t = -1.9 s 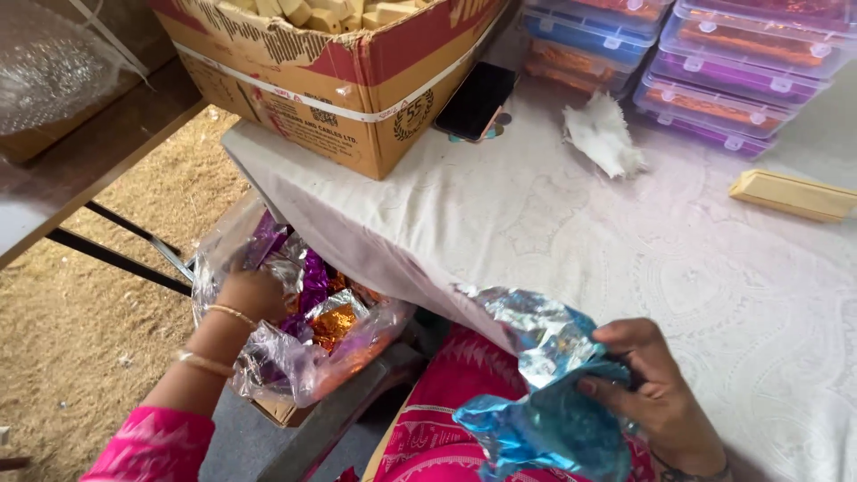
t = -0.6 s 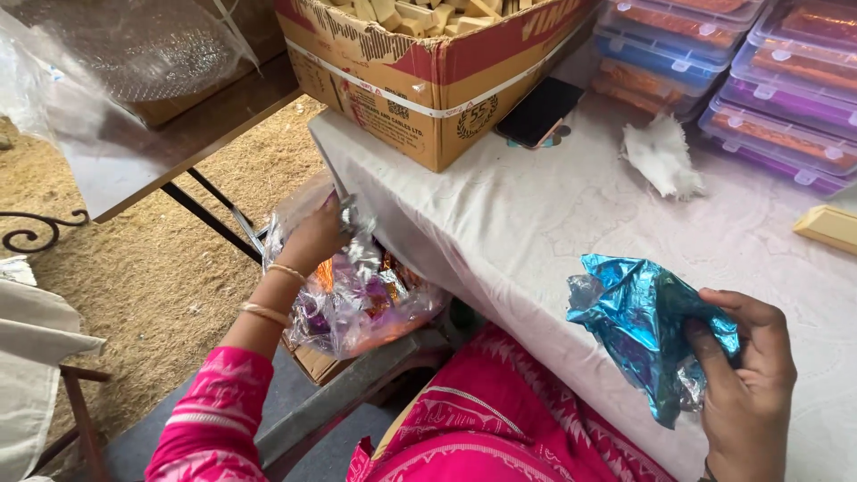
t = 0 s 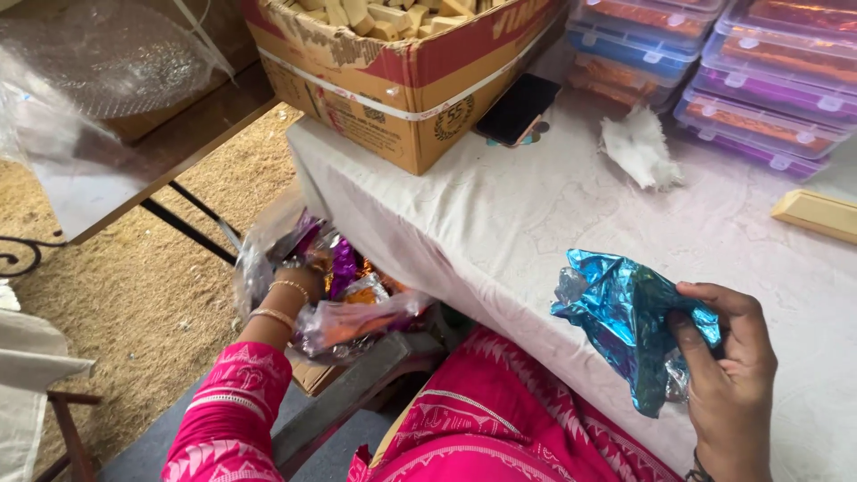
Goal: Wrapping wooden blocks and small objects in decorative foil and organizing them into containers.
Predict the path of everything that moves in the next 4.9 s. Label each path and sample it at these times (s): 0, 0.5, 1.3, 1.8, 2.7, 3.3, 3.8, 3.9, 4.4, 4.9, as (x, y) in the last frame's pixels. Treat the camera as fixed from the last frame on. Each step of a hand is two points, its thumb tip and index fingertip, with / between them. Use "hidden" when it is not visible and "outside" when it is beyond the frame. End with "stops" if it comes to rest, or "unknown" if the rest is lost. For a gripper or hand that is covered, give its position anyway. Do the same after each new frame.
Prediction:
blue and silver foil sheet: (632, 321) (654, 319) (826, 218) (850, 261) (847, 302) (785, 321) (784, 319) (780, 314) (778, 297) (786, 288)
stacked wooden block pair: (818, 214) (818, 214) (818, 214) (818, 214) (818, 214) (818, 214) (846, 223) (846, 222) outside (813, 240)
left hand: (322, 294)/(319, 280) (435, 262)/(421, 249) (805, 196)/(797, 159) (770, 258)/(830, 189) (763, 196)/(786, 191) (753, 338)/(766, 320) (734, 354)/(806, 337) (732, 354)/(807, 328) (731, 335)/(798, 299) (749, 292)/(765, 277)
right hand: (672, 320)/(690, 290) (704, 317)/(710, 288) (838, 217)/outside outside outside (816, 237)/(828, 253) (826, 251)/(834, 210) (830, 247)/(838, 213) outside (799, 258)/(791, 243)

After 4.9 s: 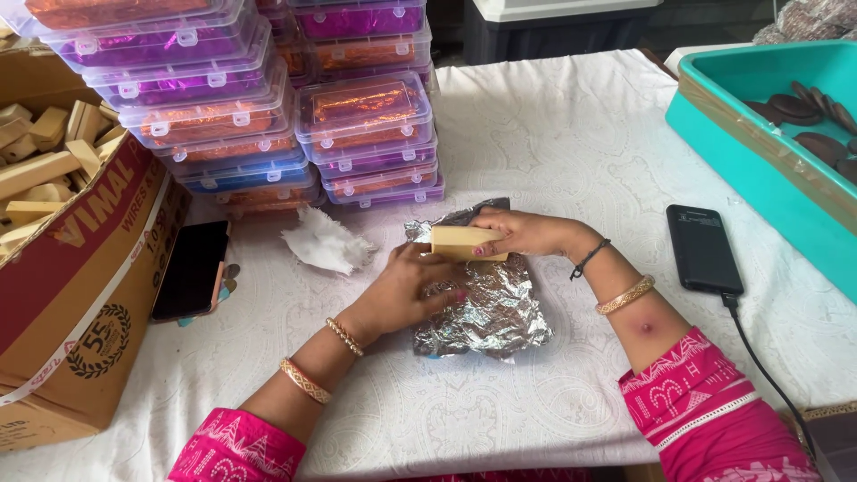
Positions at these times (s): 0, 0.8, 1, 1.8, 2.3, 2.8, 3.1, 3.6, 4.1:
stacked wooden block pair: (469, 242) (466, 255) (467, 258) (464, 269) (474, 268) (481, 276) (478, 284) hidden hidden
left hand: (461, 309)/(465, 285) (446, 283)/(444, 247) (445, 264)/(436, 240) (429, 228)/(422, 225) (452, 285)/(450, 263) (448, 294)/(449, 275) (450, 296)/(457, 278) (450, 302)/(451, 296) (423, 296)/(438, 294)
right hand: (473, 256)/(468, 240) (476, 284)/(457, 239) (483, 282)/(468, 240) (480, 289)/(469, 251) (483, 276)/(483, 243) (503, 253)/(498, 240) (511, 285)/(507, 268) (486, 244)/(494, 248) (478, 288)/(467, 251)

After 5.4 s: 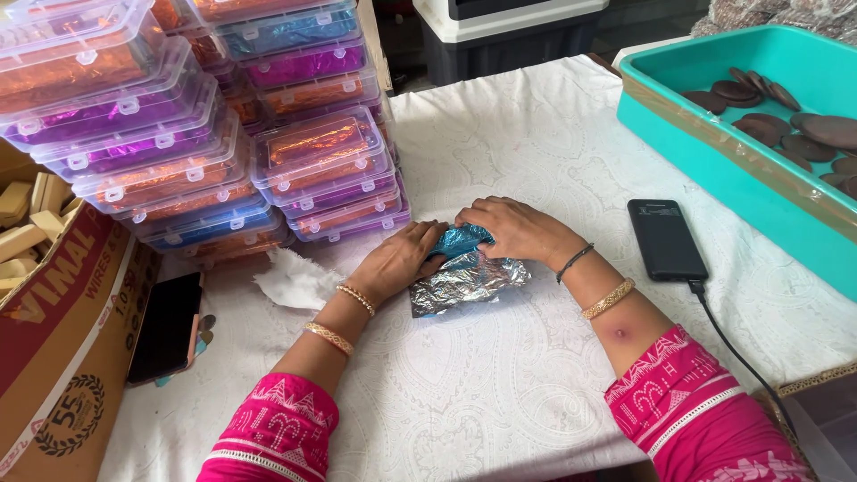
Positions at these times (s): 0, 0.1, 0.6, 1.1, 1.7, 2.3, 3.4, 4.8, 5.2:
blue and silver foil sheet: (466, 269) (466, 270) (469, 267) (469, 263) (470, 261) (471, 261) (472, 266) (482, 256) (474, 256)
left hand: (444, 261)/(444, 226) (443, 261)/(444, 223) (443, 260)/(446, 222) (441, 263)/(442, 233) (433, 268)/(443, 239) (436, 260)/(444, 242) (433, 279)/(459, 246) (466, 266)/(459, 263) (463, 254)/(447, 253)
right hand: (480, 258)/(460, 226) (481, 258)/(461, 224) (487, 248)/(459, 221) (486, 250)/(468, 223) (490, 255)/(477, 229) (493, 246)/(482, 221) (487, 265)/(482, 236) (473, 248)/(481, 247) (481, 258)/(486, 245)

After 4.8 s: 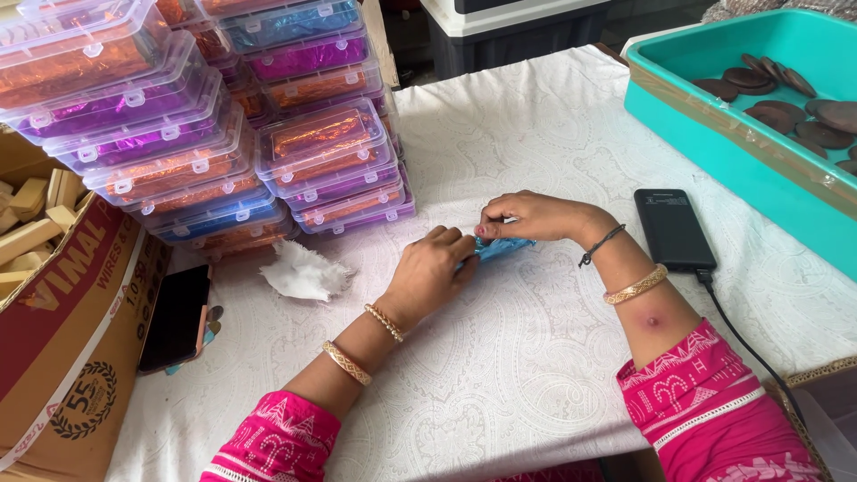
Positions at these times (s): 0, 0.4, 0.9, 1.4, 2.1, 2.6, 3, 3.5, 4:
blue and silver foil sheet: (490, 249) (483, 250) (481, 250) (480, 250) (470, 249) (481, 247) (481, 245) (481, 243) (472, 246)
left hand: (474, 260)/(467, 256) (471, 247)/(455, 246) (465, 244)/(454, 243) (465, 242)/(454, 243) (483, 271)/(491, 252) (476, 270)/(484, 241) (478, 268)/(485, 240) (478, 266)/(485, 238) (476, 261)/(477, 235)
right hand: (481, 242)/(489, 240) (489, 252)/(495, 238) (486, 243)/(490, 236) (486, 236)/(486, 232) (486, 237)/(484, 230) (506, 231)/(501, 222) (517, 233)/(519, 210) (531, 216)/(527, 203) (490, 263)/(482, 228)

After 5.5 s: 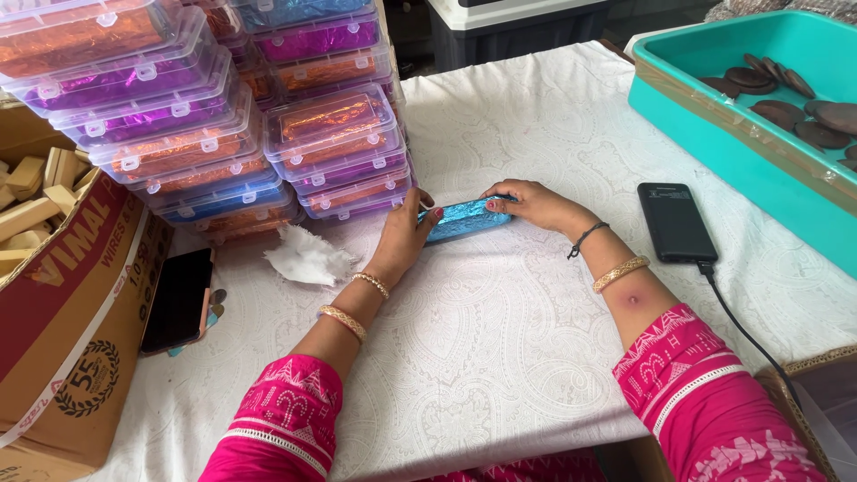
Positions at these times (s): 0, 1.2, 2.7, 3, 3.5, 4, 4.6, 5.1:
white cloth rag: (309, 257) (309, 257) (303, 259) (423, 256) (453, 265) (449, 273) stops
left hand: (440, 211)/(430, 206) (446, 230)/(429, 210) (299, 270)/(292, 259) (398, 253)/(401, 226) outside outside/(18, 351) (13, 362)/(33, 339) outside
right hand: (485, 209)/(482, 204) (491, 191)/(494, 195) (466, 188)/(473, 191) (432, 271)/(402, 223) (454, 262)/(434, 251) (454, 280)/(433, 261) stops

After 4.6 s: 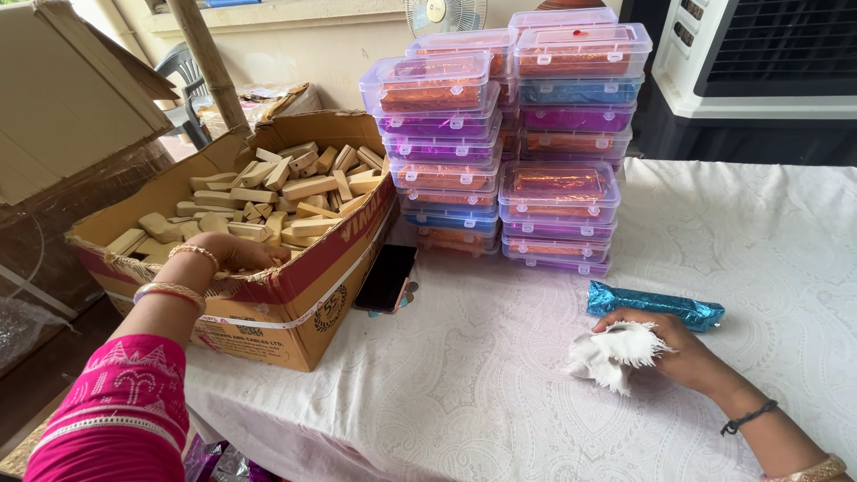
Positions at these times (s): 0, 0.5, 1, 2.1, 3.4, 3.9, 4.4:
white cloth rag: (616, 353) (617, 352) (616, 352) (647, 370) (625, 352) (760, 269) (687, 297)
flat wooden block: hidden (275, 218) (263, 225) (192, 256) hidden (514, 351) (560, 362)
flat wooden block: hidden hidden hidden hidden hidden (566, 308) (614, 371)
left hand: (280, 272)/(290, 262) (264, 181)/(269, 182) (255, 180)/(262, 185) (204, 253)/(203, 229) unknown
right hand: (610, 363)/(595, 335) (613, 361)/(597, 333) (611, 360)/(596, 335) (643, 363)/(634, 343) (630, 356)/(614, 326) (784, 258)/(769, 250) (709, 275)/(690, 281)

